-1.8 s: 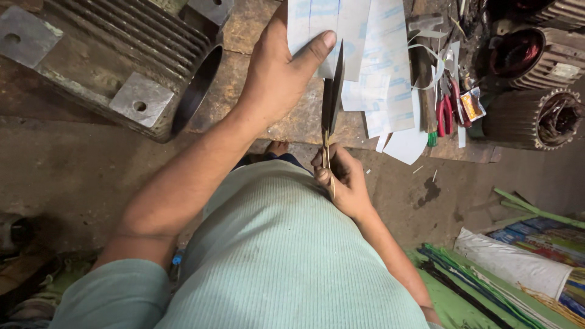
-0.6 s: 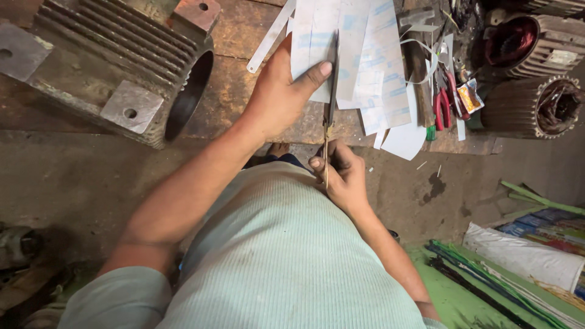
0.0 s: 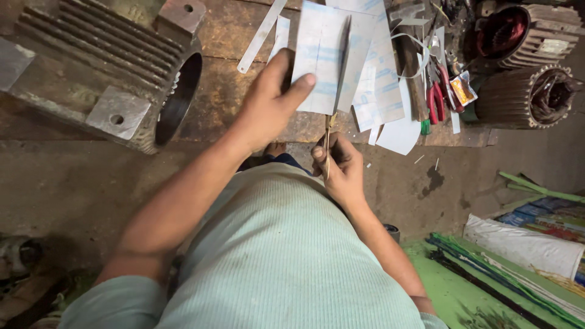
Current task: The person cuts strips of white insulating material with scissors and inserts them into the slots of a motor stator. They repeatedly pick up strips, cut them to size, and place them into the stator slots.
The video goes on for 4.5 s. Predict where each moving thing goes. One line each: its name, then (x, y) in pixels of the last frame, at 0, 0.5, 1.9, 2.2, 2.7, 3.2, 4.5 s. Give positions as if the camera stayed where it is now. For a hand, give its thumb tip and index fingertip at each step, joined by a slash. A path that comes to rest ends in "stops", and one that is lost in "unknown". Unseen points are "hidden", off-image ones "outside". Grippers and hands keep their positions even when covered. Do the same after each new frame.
gold-handled scissors: (331, 119) (334, 114) (323, 120) (321, 120) (324, 123) (326, 116) (383, 80)
white insulating paper piece: (324, 59) (330, 58) (326, 44) (324, 43) (334, 59) (323, 70) (281, 78)
left hand: (315, 79)/(308, 65) (310, 78)/(301, 67) (324, 59)/(313, 53) (321, 39)/(306, 34) (323, 45)/(316, 50) (315, 55)/(312, 61) (332, 87)/(335, 49)
right hand: (314, 148)/(320, 154) (321, 141)/(325, 148) (311, 156)/(312, 154) (308, 153)/(315, 157) (311, 152)/(315, 156) (312, 142)/(317, 151) (365, 98)/(366, 102)

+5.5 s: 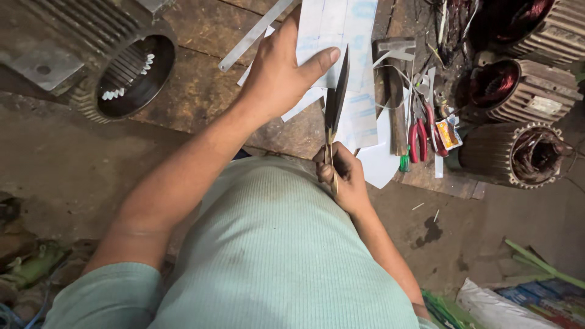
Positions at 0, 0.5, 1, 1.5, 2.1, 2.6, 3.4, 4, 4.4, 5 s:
gold-handled scissors: (330, 135) (334, 137) (336, 132) (320, 137) (358, 119) stops
white and blue rectangular insulating sheet: (331, 41) (335, 50) (334, 72) (326, 74) (362, 108) stops
white insulating paper strip: hidden hidden hidden hidden (304, 102) (292, 110) (274, 129) (268, 135) (263, 138) (258, 146)
left hand: (334, 54)/(317, 7) (337, 69)/(321, 30) (336, 95)/(324, 63) (337, 92)/(327, 65) (287, 115)/(289, 101) (261, 122)/(258, 107) (265, 127)/(262, 117) (254, 124)/(255, 111) (243, 139)/(243, 127) (243, 152)/(242, 132)
right hand: (320, 166)/(321, 164) (325, 166)/(327, 169) (320, 157)/(326, 165) (308, 153)/(315, 166) (350, 137)/(368, 135) (274, 146)/(283, 122) (270, 130)/(273, 125) (272, 128)/(276, 123) (258, 143)/(262, 140) (261, 148)/(268, 143)

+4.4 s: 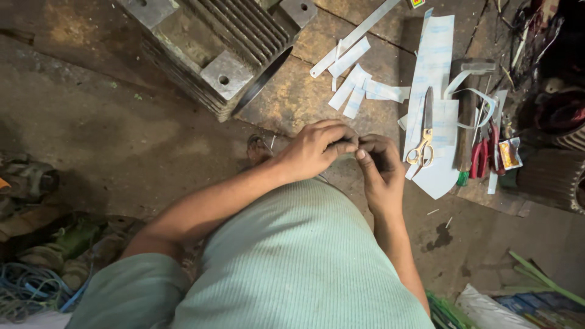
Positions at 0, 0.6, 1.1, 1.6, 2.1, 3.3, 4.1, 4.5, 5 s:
gold-handled scissors: (427, 134) (427, 134) (427, 134) (427, 134) (427, 134) (364, 134) (365, 160) (387, 152) (369, 131)
white insulating paper strip: (355, 146) (349, 153) (350, 159) (342, 161) (360, 157) (331, 116) (344, 148) (359, 140) (323, 114)
left hand: (352, 149)/(350, 137) (347, 161)/(350, 142) (343, 155)/(349, 149) (348, 153)/(342, 147) (360, 154)/(360, 147) (332, 148)/(341, 136) (347, 172)/(351, 172) (357, 136)/(354, 135) (348, 133)/(347, 130)
right hand: (358, 152)/(362, 150) (360, 157)/(366, 153) (354, 160)/(362, 162) (350, 162)/(354, 158) (364, 163)/(367, 162) (363, 135)/(366, 128) (358, 137)/(355, 137) (372, 140)/(373, 135) (362, 134)/(372, 127)

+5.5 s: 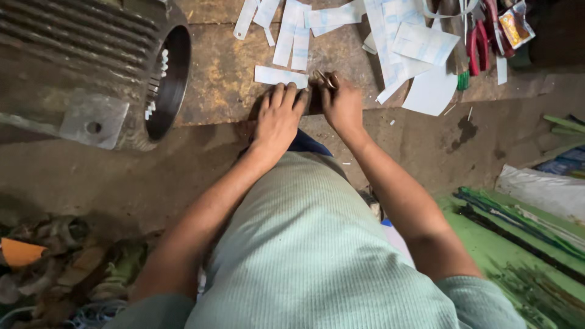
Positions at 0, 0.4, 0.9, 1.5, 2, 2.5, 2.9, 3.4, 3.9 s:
gold-handled scissors: (326, 81) (315, 65) (341, 63) stops
white insulating paper strip: (281, 78) (278, 76) (270, 95) (183, 88) hidden hidden hidden hidden (180, 87)
left hand: (296, 111)/(305, 91) (298, 104)/(303, 92) (257, 90)/(249, 76) (214, 149)/(206, 142) (222, 151)/(213, 143) (226, 151)/(214, 143) (225, 153)/(215, 144) (223, 154)/(215, 146) (221, 157)/(212, 149)
right hand: (319, 89)/(322, 79) (319, 69)/(319, 58) (272, 112)/(272, 84) (178, 89)/(178, 79) (178, 90)/(181, 82) (180, 87)/(178, 79) (178, 88)/(181, 66) (176, 94)/(176, 77) (193, 100)/(195, 92)

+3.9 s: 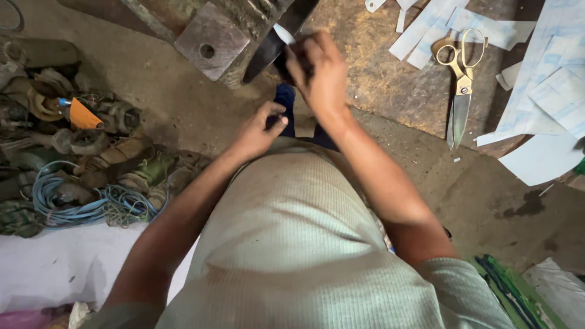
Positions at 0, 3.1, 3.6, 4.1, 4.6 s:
white insulating paper piece: (420, 27) (373, 73) (364, 136) (387, 162) (399, 149)
left hand: (285, 121)/(280, 109) outside (364, 137)/(363, 118) (376, 145)/(384, 143) (403, 138)/(403, 126)
right hand: (290, 55)/(297, 47) (366, 117)/(370, 100) (380, 134)/(383, 127) (392, 165)/(402, 157) (413, 141)/(423, 139)

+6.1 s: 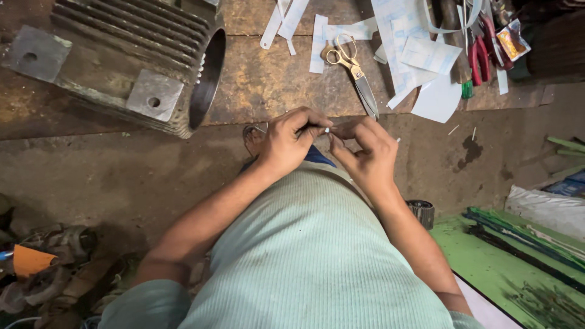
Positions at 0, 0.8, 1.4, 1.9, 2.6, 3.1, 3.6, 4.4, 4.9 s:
gold-handled scissors: (356, 70) (356, 70) (338, 91) (337, 94) (375, 107) (367, 87) (331, 98) (354, 80) (354, 80)
white insulating paper piece: (326, 131) (343, 107) (305, 81) (306, 81) (342, 93) (298, 67) (302, 81) (293, 100) (202, 103)
left hand: (322, 128)/(324, 122) (338, 106)/(334, 98) (318, 115)/(323, 94) (320, 112)/(325, 94) (348, 128)/(337, 118) (331, 84)/(330, 80) (311, 114)/(319, 100) (279, 93)/(274, 82) (221, 150)/(222, 149)
right hand: (335, 137)/(342, 132) (349, 108)/(351, 107) (340, 96)/(345, 86) (343, 92)/(341, 82) (351, 95)/(353, 91) (352, 83)/(363, 73) (332, 98)/(334, 92) (288, 110)/(292, 84) (212, 107)/(209, 96)

